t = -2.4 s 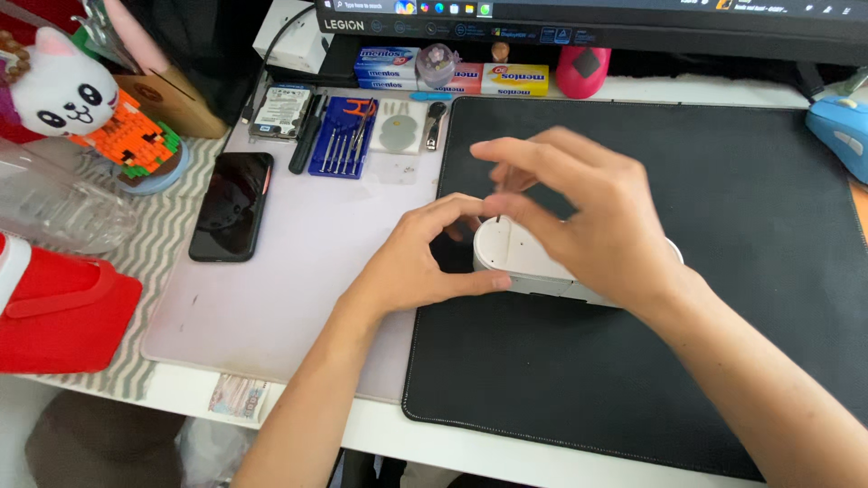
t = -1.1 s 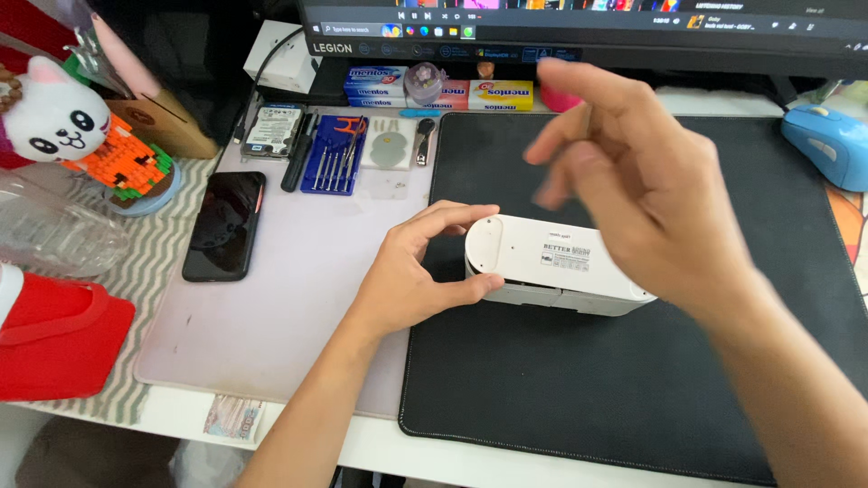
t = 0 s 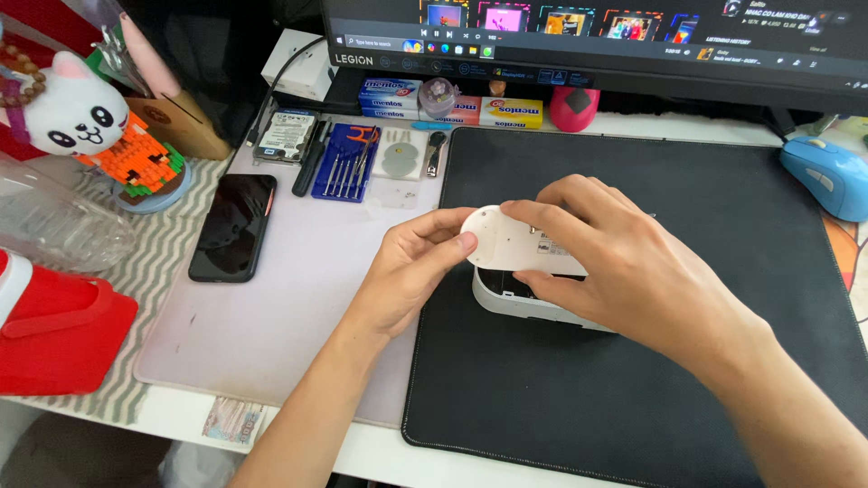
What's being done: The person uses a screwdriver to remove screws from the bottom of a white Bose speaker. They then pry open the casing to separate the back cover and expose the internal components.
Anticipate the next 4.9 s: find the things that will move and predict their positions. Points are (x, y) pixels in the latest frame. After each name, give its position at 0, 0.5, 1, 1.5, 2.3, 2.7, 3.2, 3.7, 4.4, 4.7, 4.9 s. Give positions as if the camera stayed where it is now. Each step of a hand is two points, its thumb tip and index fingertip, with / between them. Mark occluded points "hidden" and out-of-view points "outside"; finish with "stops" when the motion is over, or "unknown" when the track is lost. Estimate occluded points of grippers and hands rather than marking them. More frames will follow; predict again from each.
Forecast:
white oval speaker cover: (553, 245) (543, 260) (531, 272) (543, 275) (547, 265) (554, 255) (664, 218) (657, 219) stops
silver precision screwdriver: hidden hidden (521, 237) (515, 214) (574, 232) (602, 241) (659, 246) (716, 251) (761, 236) (757, 231) (748, 217)
left hand: (472, 241)/(484, 215) (478, 242)/(492, 221) (475, 240)/(494, 221) (473, 238)/(494, 221) (470, 238)/(477, 216) (466, 236)/(480, 212) (529, 329)/(520, 216) (527, 323)/(529, 253) (527, 327)/(532, 267) stops
right hand: (526, 276)/(507, 212) (523, 218)/(507, 211) (489, 231)/(487, 225) (508, 218)/(509, 222) (415, 179)/(433, 175) (593, 319)/(563, 233) (663, 264)/(668, 213) (695, 263)/(682, 240) (728, 231)/(722, 217) (739, 229)/(728, 207) (731, 230)/(732, 201)

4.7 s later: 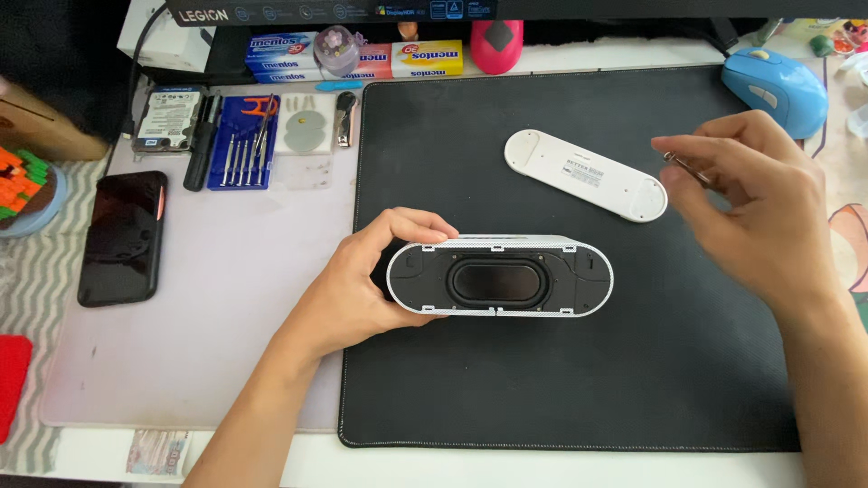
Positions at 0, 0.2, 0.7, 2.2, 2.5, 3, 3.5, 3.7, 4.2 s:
white Bose speaker body: (499, 278) (499, 277) (500, 277) (496, 256) stops
silver precision screwdriver: (689, 171) (680, 156) (707, 106) (573, 242) stops
slim brass tool: (266, 122) (266, 122) (266, 122) hidden (263, 118) (286, 124) (306, 128) stops
left hand: (444, 315)/(440, 248) (444, 314)/(440, 248) (441, 317)/(437, 247) (290, 164)/(286, 170) (258, 144)/(253, 148) (274, 129)/(276, 139) (238, 134)/(244, 124) (245, 119)/(250, 118) (254, 115)/(244, 142)
right hand: (672, 170)/(659, 146) (663, 172)/(662, 139) (729, 149)/(764, 168) (597, 223)/(651, 242) (600, 224)/(650, 246) (599, 223)/(644, 244) (600, 220)/(636, 240) (598, 222)/(628, 236) (603, 222)/(638, 237)

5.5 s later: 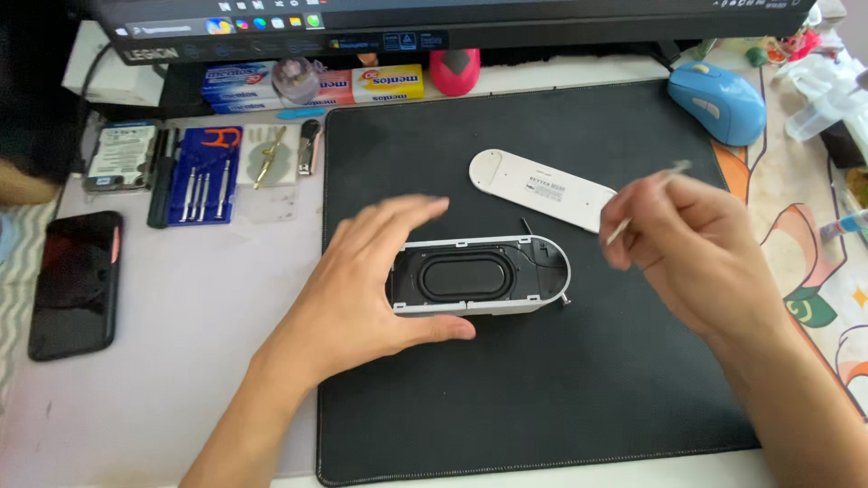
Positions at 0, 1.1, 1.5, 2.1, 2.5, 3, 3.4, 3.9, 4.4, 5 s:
white Bose speaker body: (469, 277) (470, 293) (472, 292) (469, 294) (468, 293) (468, 292) (466, 288) (467, 277) stops
silver precision screwdriver: (643, 203) (563, 240) (566, 245) (583, 261) (576, 249) (581, 257) (595, 262) (592, 241) (597, 267) (594, 249)
left hand: (475, 335)/(446, 199) (471, 321)/(450, 247) (473, 317)/(449, 247) (473, 323)/(454, 247) (474, 323)/(452, 246) (472, 321)/(450, 244) (470, 319)/(451, 243) (466, 315)/(446, 226) (463, 315)/(446, 235) (462, 318)/(445, 237)
right hand: (650, 176)/(615, 214) (534, 244)/(574, 266) (536, 252)/(574, 282) (535, 286)/(584, 299) (541, 263)/(583, 294) (537, 270)/(596, 296) (537, 291)/(554, 289) (588, 248)/(576, 227) (560, 259)/(588, 276) (553, 256)/(570, 269)

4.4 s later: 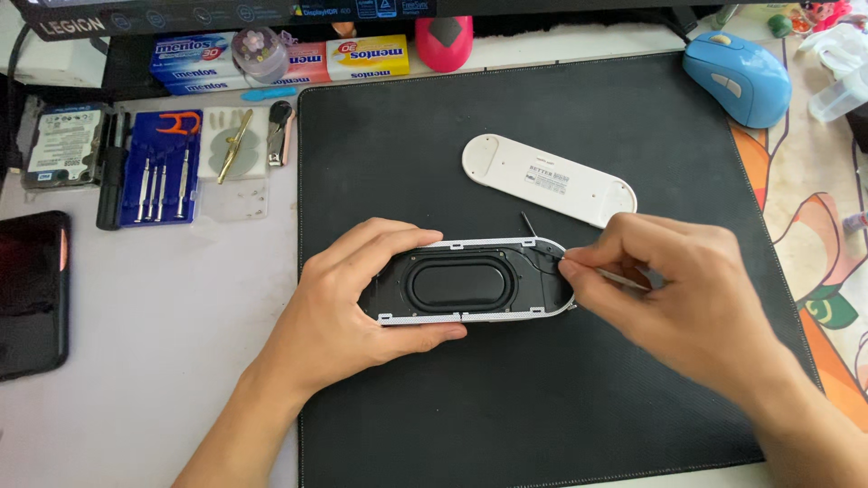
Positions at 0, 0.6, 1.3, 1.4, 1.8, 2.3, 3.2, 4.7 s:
white Bose speaker body: (462, 281) (461, 280) (453, 286) (452, 287) (449, 286) (450, 285) (445, 315) (453, 295)
silver precision screwdriver: (610, 275) (606, 252) (526, 284) (517, 285) (504, 280) (508, 259) (463, 308) hidden
left hand: (459, 331)/(439, 240) (457, 334)/(437, 242) (440, 337)/(425, 242) (440, 340)/(425, 245) (437, 339)/(422, 246) (434, 337)/(423, 247) (421, 372)/(423, 279) (425, 351)/(420, 272)
right hand: (569, 266)/(600, 285) (559, 259)/(579, 274) (501, 277)/(508, 285) (492, 281)/(498, 286) (488, 272)/(493, 279) (484, 259)/(487, 262) (474, 324)/(462, 308) (420, 285)/(429, 305)

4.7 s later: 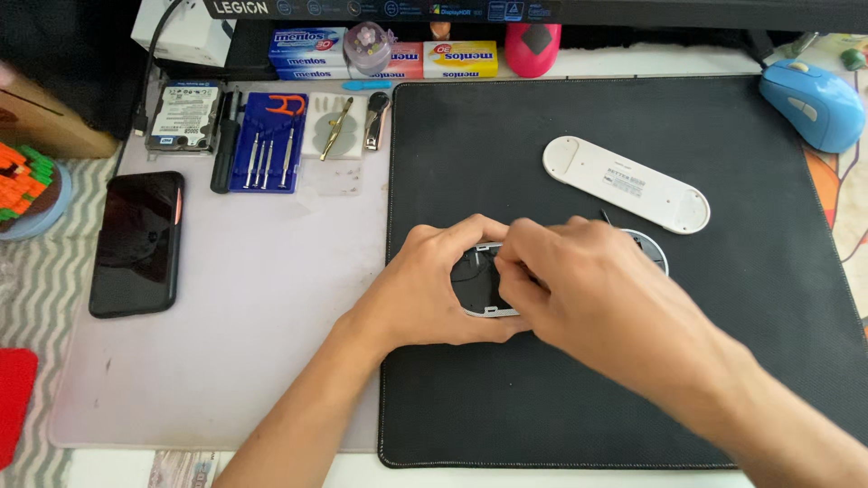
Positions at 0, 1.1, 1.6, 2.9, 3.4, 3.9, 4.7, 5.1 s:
white Bose speaker body: (549, 274) (554, 295) (534, 302) (580, 286) (579, 257) (560, 254) stops
silver precision screwdriver: hidden (497, 284) hidden (664, 330) (616, 308) (614, 299) (621, 295) (597, 298)
left hand: (518, 322)/(518, 251) (526, 330)/(505, 269) (522, 332)/(518, 248) (539, 333)/(563, 276) (536, 297)/(568, 276) (524, 295)/(549, 256) (521, 302)/(542, 251) (520, 307)/(541, 248)
right hand: (523, 260)/(532, 278) (500, 272)/(502, 290) (537, 254)/(514, 285) (656, 346)/(654, 324) (621, 311)/(621, 303) (594, 303)/(596, 298) (596, 291)/(597, 299) (602, 294)/(603, 299)

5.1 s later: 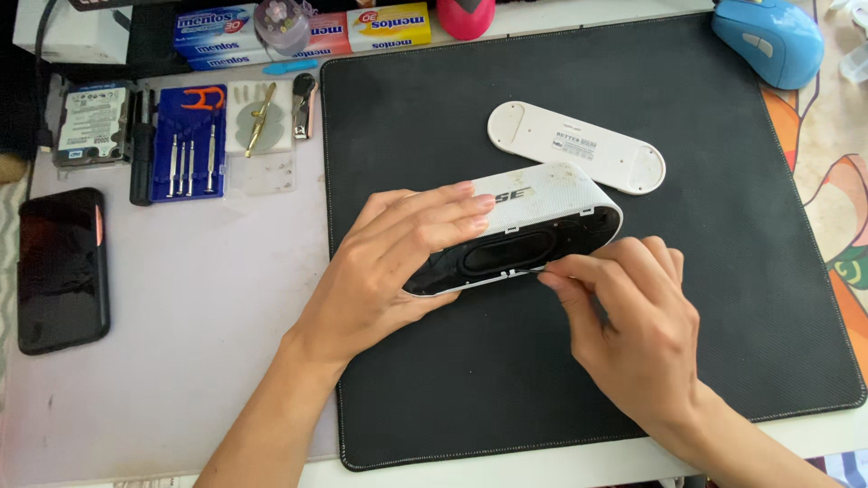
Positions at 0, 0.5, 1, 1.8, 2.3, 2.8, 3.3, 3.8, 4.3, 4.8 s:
white Bose speaker body: (505, 230) (509, 235) (518, 262) (500, 259) stops
silver precision screwdriver: (549, 272) (586, 290) (630, 312) hidden hidden (565, 286) (566, 293) (519, 301) (516, 301) (531, 293)
left hand: (473, 290)/(479, 228) (485, 280)/(494, 241) (510, 318)/(465, 214) (472, 296)/(458, 289) (482, 300)/(468, 300) stops
right hand: (554, 267)/(556, 273) (547, 290)/(560, 286) (623, 319)/(622, 303) (563, 304)/(536, 290) (572, 313)/(527, 292) (574, 308)/(524, 299) (579, 307)/(523, 292) (550, 314)/(526, 298) (548, 307)/(525, 296) (570, 300)/(544, 286)

